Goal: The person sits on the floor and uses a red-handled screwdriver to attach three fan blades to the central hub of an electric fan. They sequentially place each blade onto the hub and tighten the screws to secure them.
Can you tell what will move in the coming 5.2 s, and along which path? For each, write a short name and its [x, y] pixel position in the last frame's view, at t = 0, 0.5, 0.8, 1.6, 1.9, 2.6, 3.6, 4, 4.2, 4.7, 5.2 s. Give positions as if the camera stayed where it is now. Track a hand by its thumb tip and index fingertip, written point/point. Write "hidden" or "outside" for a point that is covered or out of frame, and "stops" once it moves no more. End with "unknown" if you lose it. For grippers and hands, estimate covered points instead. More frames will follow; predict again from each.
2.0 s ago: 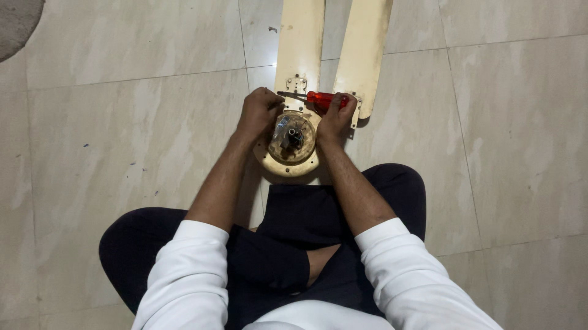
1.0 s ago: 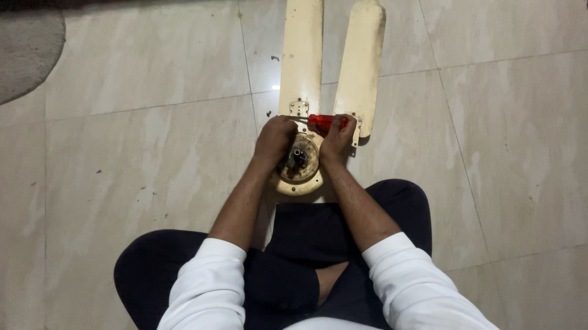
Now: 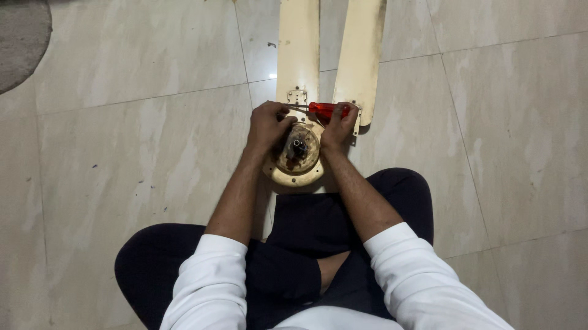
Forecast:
red-handled screwdriver: [317, 108] [316, 107] [314, 105] [303, 100] [298, 99] [291, 102] [294, 95] [288, 100] [289, 92] [287, 100] [287, 100]
left hand: [293, 119]/[288, 111] [289, 114]/[290, 107] [285, 119]/[288, 113] [289, 115]/[292, 106] [290, 116]/[292, 108] [286, 116]/[289, 106] [294, 97]/[296, 79] [297, 95]/[294, 90] [295, 95]/[298, 83] [293, 95]/[293, 88] [300, 101]/[295, 87]
right hand: [343, 104]/[341, 103] [341, 103]/[339, 102] [340, 102]/[339, 100] [301, 91]/[312, 69] [294, 94]/[300, 67] [284, 100]/[288, 78] [295, 86]/[301, 83] [284, 80]/[298, 81] [298, 93]/[293, 88] [283, 89]/[292, 77] [284, 88]/[307, 85]

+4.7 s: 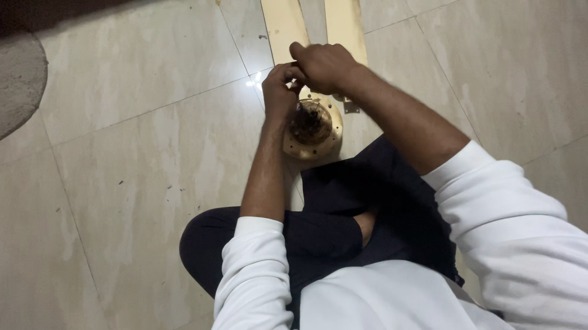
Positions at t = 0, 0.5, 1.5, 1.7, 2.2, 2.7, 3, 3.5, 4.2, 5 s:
left hand: [304, 79]/[304, 72] [311, 84]/[305, 71] [306, 83]/[295, 56] [312, 84]/[302, 60] [310, 88]/[302, 65] [309, 83]/[295, 60] [311, 84]/[302, 61] [309, 83]/[303, 60] [304, 84]/[290, 55] [305, 83]/[301, 69]
right hand: [295, 73]/[302, 61] [295, 72]/[317, 67] [310, 68]/[304, 63] [295, 70]/[310, 61] [305, 75]/[306, 65] [304, 78]/[301, 69] [292, 74]/[317, 68] [304, 74]/[310, 69] [300, 66]/[305, 63] [301, 69]/[304, 69]

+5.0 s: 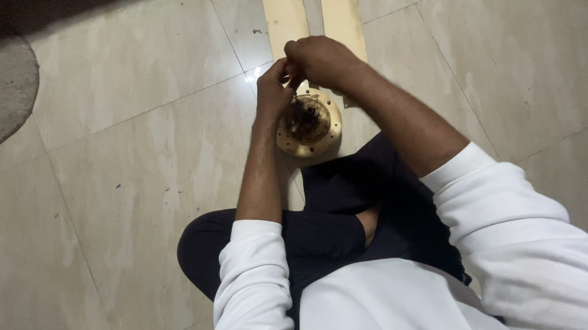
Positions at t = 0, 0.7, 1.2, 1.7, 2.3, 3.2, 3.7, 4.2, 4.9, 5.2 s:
red-handled screwdriver: [296, 79] [317, 62] [307, 85] [276, 61] [303, 62] [298, 68] [306, 86] [310, 90] [310, 94] [307, 95]
cream fan hub with attached blade: [308, 122] [306, 124] [302, 119] [276, 103] [277, 108] [280, 105] [285, 110] stops
left hand: [301, 76]/[296, 61] [298, 99]/[287, 75] [288, 109]/[285, 89] [263, 100]/[251, 80] [266, 114]/[257, 94] [276, 116]/[253, 99] [285, 119]/[261, 101] [294, 123]/[265, 105] [299, 117]/[266, 92] [283, 102]/[256, 91]
right hand: [296, 61]/[298, 61] [342, 41]/[341, 52] [341, 82]/[327, 86] [308, 48]/[296, 55] [335, 58]/[321, 61] [332, 61]/[316, 67] [336, 76]/[325, 80] [341, 83]/[329, 87] [337, 86]/[326, 89] [332, 87]/[325, 90]

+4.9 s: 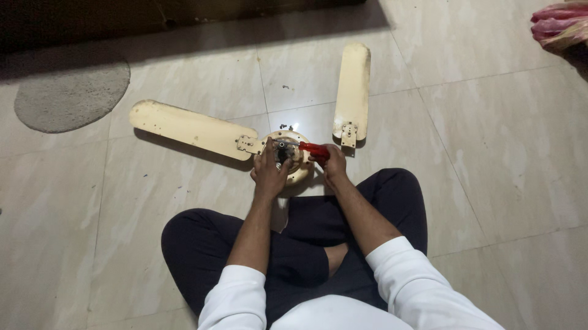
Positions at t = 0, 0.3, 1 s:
red-handled screwdriver: [307, 147] [302, 146] [324, 172]
left hand: [291, 161]/[269, 138] [280, 147]/[262, 136] [337, 140]/[330, 133]

